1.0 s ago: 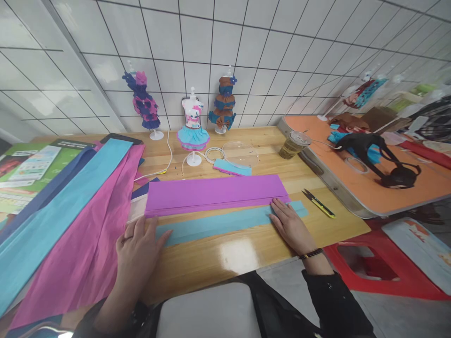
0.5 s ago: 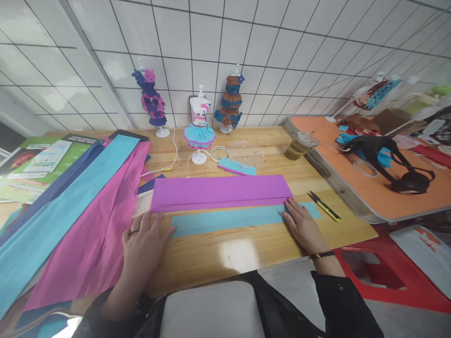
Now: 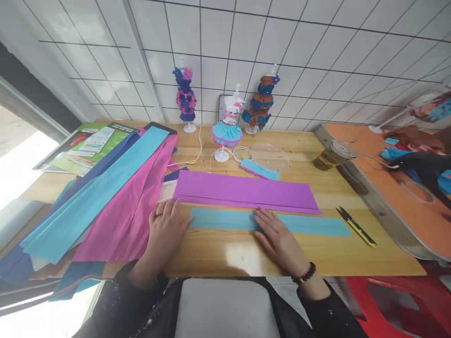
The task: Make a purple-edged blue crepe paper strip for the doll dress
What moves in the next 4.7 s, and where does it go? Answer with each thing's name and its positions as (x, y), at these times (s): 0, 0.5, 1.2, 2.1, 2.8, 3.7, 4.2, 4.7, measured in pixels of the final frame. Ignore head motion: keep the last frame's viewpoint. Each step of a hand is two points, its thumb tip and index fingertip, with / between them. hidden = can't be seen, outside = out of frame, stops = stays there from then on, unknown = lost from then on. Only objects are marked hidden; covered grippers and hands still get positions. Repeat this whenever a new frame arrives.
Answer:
wide purple crepe paper strip: (246, 192) (246, 192) (246, 193) (242, 190) (227, 173) (202, 188) (183, 168) (186, 178)
left hand: (190, 217)/(182, 200) (167, 206)/(166, 195) (174, 196)/(168, 187) (171, 196)/(166, 188) (172, 190)/(174, 182) (166, 192)/(171, 187) (164, 195)/(173, 179) (180, 194)/(188, 191)
right hand: (259, 234)/(253, 218) (231, 249)/(223, 235) (241, 231)/(232, 218) (253, 185)/(250, 184) (242, 173)/(237, 171) (199, 186)/(195, 184) (169, 145)/(162, 138) (185, 163)/(185, 157)

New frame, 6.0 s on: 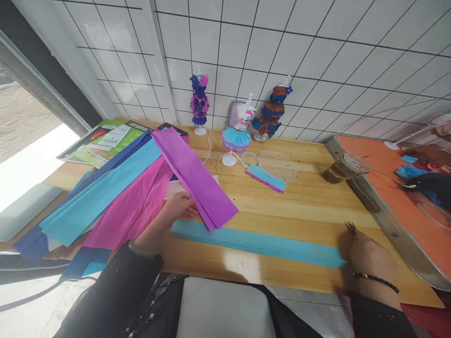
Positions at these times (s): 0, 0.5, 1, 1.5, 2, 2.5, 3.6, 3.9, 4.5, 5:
wide purple crepe paper strip: (195, 177) (194, 179) (194, 179) (192, 167) stops
black and yellow thread snips: hidden (320, 226) (233, 200) (229, 183) (218, 205) (217, 212) (222, 222) (219, 220) stops
left hand: (201, 200)/(194, 203) (205, 206)/(202, 208) (205, 207)/(202, 206) (205, 196)/(201, 195) (207, 189)/(206, 200) (210, 203)/(209, 206) (213, 204)/(212, 205) stops

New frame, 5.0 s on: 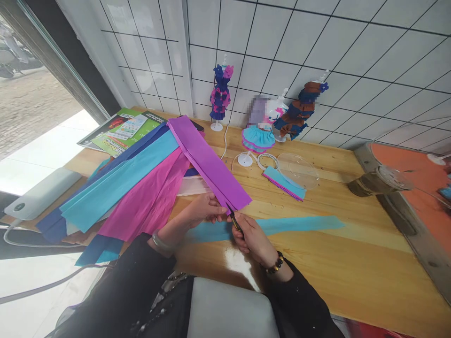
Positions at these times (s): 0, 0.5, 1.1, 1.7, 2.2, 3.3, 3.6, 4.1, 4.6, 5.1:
black and yellow thread snips: (236, 223) (236, 224) (235, 222) (233, 219) (230, 217) stops
left hand: (229, 209)/(227, 209) (229, 210)/(226, 210) (228, 210)/(226, 208) (228, 211)/(227, 210) (221, 197)/(220, 203) (220, 203)/(218, 208) (220, 203)/(218, 207) (219, 203)/(218, 207) (216, 197)/(213, 200) (214, 196)/(211, 200)
right hand: (235, 211)/(230, 220) (235, 211)/(229, 220) (232, 208)/(230, 221) (231, 206)/(230, 220) (231, 207)/(228, 220) (226, 202)/(230, 223) stops

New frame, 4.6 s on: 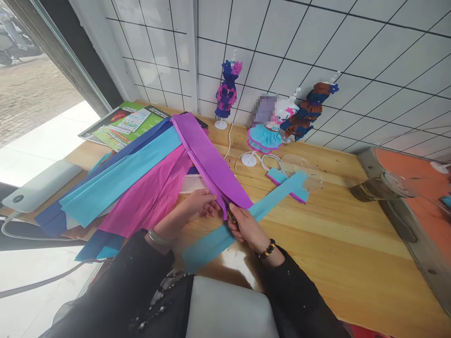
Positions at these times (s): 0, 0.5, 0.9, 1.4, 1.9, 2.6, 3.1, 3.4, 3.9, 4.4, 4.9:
black and yellow thread snips: (232, 216) (232, 219) (233, 218) (223, 205) (223, 203) (222, 204) (221, 203) (218, 196) stops
left hand: (220, 197)/(217, 199) (218, 196)/(215, 199) (218, 197)/(216, 200) (217, 198)/(215, 202) (218, 198)/(216, 202) (215, 190)/(210, 195) (213, 190)/(210, 194) (214, 191)/(211, 195) (215, 192)/(210, 196) (213, 192)/(210, 196) (212, 188)/(208, 193)
right hand: (229, 204)/(232, 221) (229, 202)/(225, 216) (228, 203)/(223, 217) (222, 197)/(216, 210) (222, 197)/(220, 210) (220, 199)/(222, 210) (221, 198)/(217, 211) (218, 194)/(213, 206) (216, 191)/(212, 205) stops

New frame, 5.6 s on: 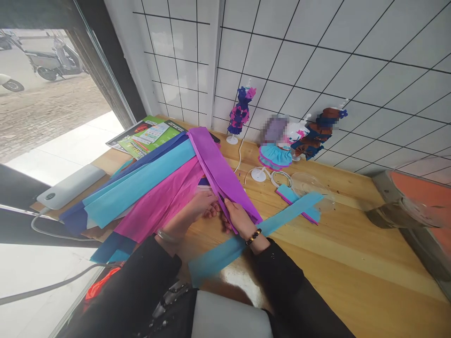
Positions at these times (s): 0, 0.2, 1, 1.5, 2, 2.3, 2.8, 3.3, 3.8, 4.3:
black and yellow thread snips: (223, 201) (223, 200) (223, 201) (223, 199) (221, 197) (221, 194) (220, 194) (232, 202) (246, 211) (256, 197)

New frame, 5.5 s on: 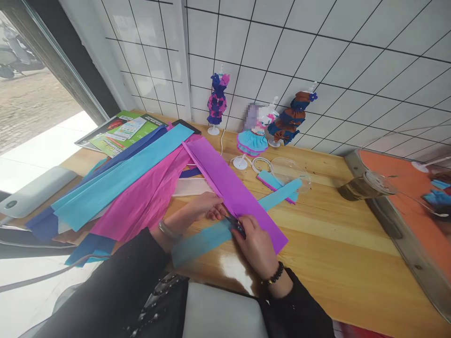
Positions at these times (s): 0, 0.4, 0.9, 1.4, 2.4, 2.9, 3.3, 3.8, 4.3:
wide purple crepe paper strip: (234, 192) (234, 191) (228, 188) (228, 188) (226, 187) stops
black and yellow thread snips: (237, 224) (234, 223) (237, 222) (237, 224) (235, 224) (232, 223) (230, 221) (228, 217) (227, 216)
left hand: (226, 200)/(225, 212) (224, 201)/(223, 209) (222, 195)/(218, 198) (222, 202)/(221, 201) stops
right hand: (236, 230)/(236, 224) (236, 226)/(234, 222) (239, 215)/(238, 228) (239, 217)/(240, 235) (235, 216)/(238, 237) (230, 213)/(232, 232) (228, 209)/(229, 230) (227, 207)/(228, 221) (228, 207)/(230, 220)

